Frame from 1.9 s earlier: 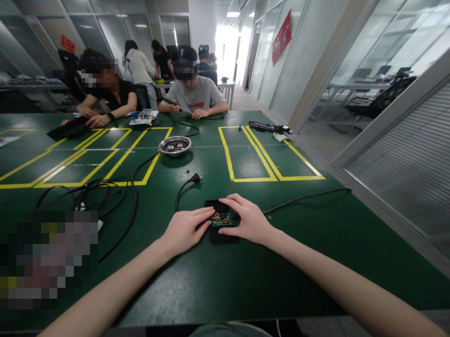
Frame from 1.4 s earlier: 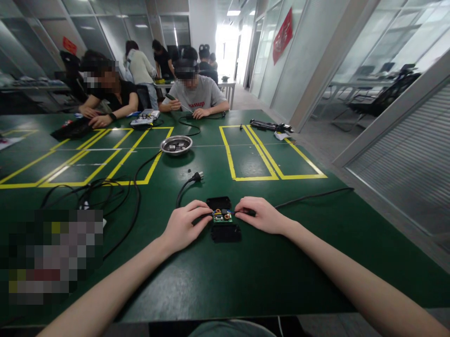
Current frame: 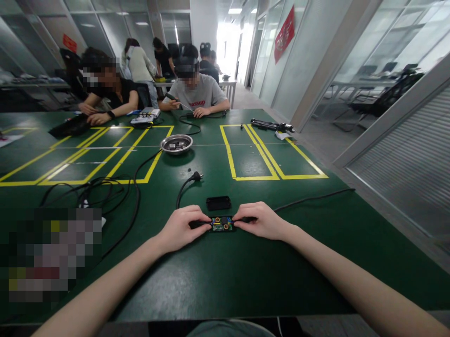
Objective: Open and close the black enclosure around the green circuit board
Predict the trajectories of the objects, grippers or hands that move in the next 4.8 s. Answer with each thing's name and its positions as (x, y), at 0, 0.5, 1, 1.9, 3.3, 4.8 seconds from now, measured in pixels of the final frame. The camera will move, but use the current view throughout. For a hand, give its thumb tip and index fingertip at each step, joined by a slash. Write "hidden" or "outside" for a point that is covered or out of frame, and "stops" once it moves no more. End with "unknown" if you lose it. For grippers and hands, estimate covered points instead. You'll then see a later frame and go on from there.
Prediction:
black plastic enclosure lid: (219, 203) (219, 203) (219, 203) (221, 208) (223, 223) (225, 224)
left hand: (209, 225)/(210, 225) (209, 223)/(209, 228) (211, 223)/(207, 230) (209, 212)/(208, 210) (217, 231)/(216, 224) (224, 234)/(224, 218)
right hand: (235, 224)/(235, 226) (232, 221)/(237, 227) (229, 220)/(234, 225) (229, 211)/(224, 203) (226, 232)/(216, 219) (225, 234)/(226, 223)

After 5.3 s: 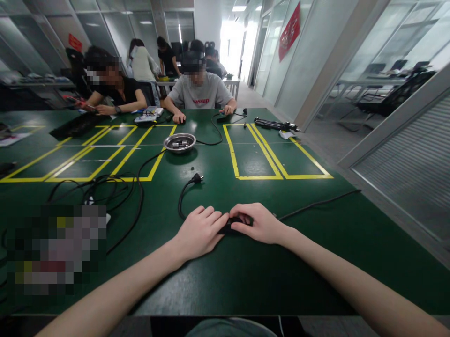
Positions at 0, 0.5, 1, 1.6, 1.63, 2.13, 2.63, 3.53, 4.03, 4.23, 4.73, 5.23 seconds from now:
green circuit board with black power cord: (225, 222) (225, 222) (225, 222) (225, 222) (225, 222) (225, 222) (300, 172) hidden hidden hidden (253, 192) (227, 225)
black plastic enclosure lid: (233, 221) (250, 186) (302, 166) (297, 170) (298, 171) (315, 167) (312, 171) hidden hidden hidden hidden (224, 215)
black plastic enclosure base: (233, 229) (248, 192) (300, 171) (296, 175) (298, 175) (299, 183) (300, 177) hidden hidden hidden (242, 200) (223, 231)
left hand: (222, 231)/(229, 217) (219, 226)/(235, 211) (219, 229)/(234, 222) (220, 233)/(232, 226) (220, 234)/(232, 226) (220, 236)/(230, 229) (220, 236)/(230, 230) (223, 239)/(232, 233) (223, 241)/(232, 234) (223, 241)/(232, 234) (218, 228)/(226, 216) (222, 243)/(223, 216)
right hand: (227, 226)/(229, 222) (253, 191)/(247, 187) (297, 165)/(299, 162) (290, 175)/(295, 167) (291, 175)/(295, 167) (313, 169)/(312, 171) (297, 173)/(305, 170) unknown

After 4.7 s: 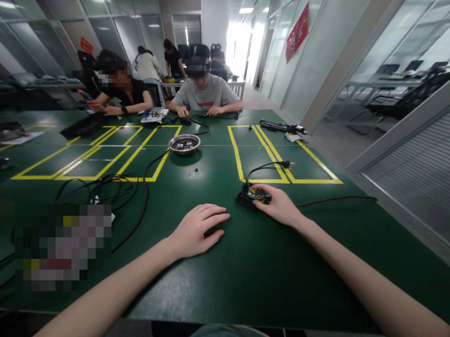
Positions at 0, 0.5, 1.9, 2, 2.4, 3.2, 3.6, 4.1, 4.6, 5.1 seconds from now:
green circuit board with black power cord: (258, 196) (231, 227) (226, 219) (224, 218) (223, 216) (222, 217) (222, 217) (227, 229) (228, 233) (227, 233)
black plastic enclosure lid: hidden (229, 219) (225, 201) stops
black plastic enclosure base: (247, 203) (228, 235) stops
left hand: (222, 232)/(230, 219) (225, 247)/(227, 219) (219, 226)/(227, 213) (220, 228)/(227, 211) (225, 234)/(227, 208) (206, 223)/(209, 222) (208, 224)/(209, 223) (206, 228)/(204, 230) (207, 234)/(202, 237) (207, 234)/(202, 238)
right hand: (256, 203)/(251, 191) (236, 236)/(225, 225) (237, 220)/(244, 221) (236, 220)/(244, 222) (235, 219)/(244, 222) (233, 218)/(237, 219) (232, 216)/(236, 218) (243, 227)/(247, 232) (244, 230)/(245, 236) (243, 226)/(247, 236)

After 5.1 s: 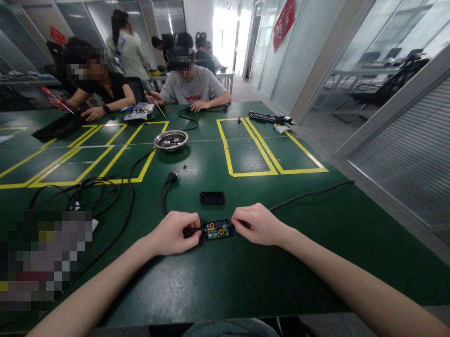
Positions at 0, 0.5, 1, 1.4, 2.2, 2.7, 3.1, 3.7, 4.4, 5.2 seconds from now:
green circuit board with black power cord: (217, 229) (218, 228) (217, 227) (218, 226) (216, 218) (216, 218) (216, 218) (216, 218) hidden hidden
black plastic enclosure lid: (212, 198) (212, 198) (212, 198) (212, 198) (215, 200) (215, 203) (214, 205) (214, 206) (215, 216) (217, 217)
black plastic enclosure base: (219, 234) (219, 232) (218, 231) (218, 231) (217, 223) stops
left hand: (198, 233)/(193, 236) (198, 230)/(194, 235) (199, 229)/(195, 235) (199, 229)/(197, 235) (201, 206)/(203, 205) (200, 205)/(200, 209) (203, 208)/(202, 210) (203, 209)/(201, 211) (203, 225)/(205, 212) (209, 225)/(213, 213)
right hand: (234, 222)/(238, 230) (232, 219)/(240, 228) (230, 218)/(237, 227) (229, 219)/(235, 226) (227, 200)/(226, 203) (227, 206)/(227, 201) (226, 208)/(224, 202) (225, 211)/(222, 204) (226, 224)/(220, 214) (226, 220)/(218, 214)

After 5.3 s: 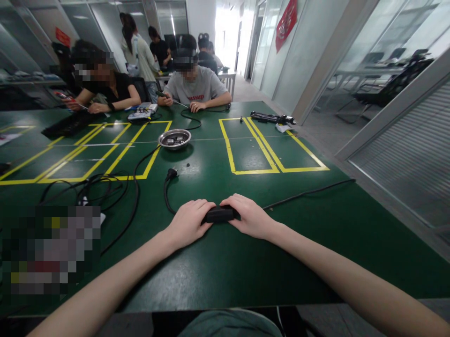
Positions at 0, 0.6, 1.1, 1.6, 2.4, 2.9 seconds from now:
black plastic enclosure lid: (220, 213) (219, 216) (220, 219) (218, 215) (219, 214) (260, 167)
black plastic enclosure base: (221, 219) (219, 222) (221, 225) (219, 222) (219, 221) (259, 172)
left hand: (211, 220)/(215, 211) (218, 225)/(215, 215) (223, 228)/(215, 218) (220, 222)/(217, 223) (218, 223)/(217, 214) (211, 218)/(221, 200)
right hand: (228, 216)/(221, 211) (221, 221)/(220, 215) (222, 226)/(221, 217) (229, 222)/(217, 216) (223, 226)/(216, 210) (257, 175)/(257, 160)

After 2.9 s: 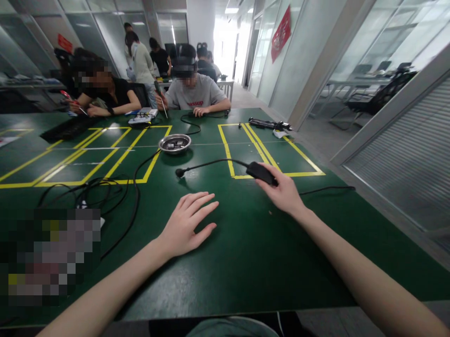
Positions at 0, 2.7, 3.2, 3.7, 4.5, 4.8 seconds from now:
green circuit board with black power cord: hidden (302, 170) (311, 167) (294, 169) (225, 221) (224, 222)
black plastic enclosure lid: (261, 171) (311, 167) hidden hidden hidden hidden
black plastic enclosure base: (259, 177) (299, 173) (299, 173) (287, 173) (226, 240) (223, 240)
left hand: (213, 222)/(223, 204) (214, 232)/(223, 225) (214, 232)/(221, 226) (214, 233)/(221, 228) (219, 244)/(222, 216) (214, 237)/(220, 216)
right hand: (258, 180)/(257, 165) (314, 168)/(313, 168) (303, 167)/(310, 163) (284, 172)/(292, 168) (225, 229)/(219, 218) (226, 227)/(219, 217)

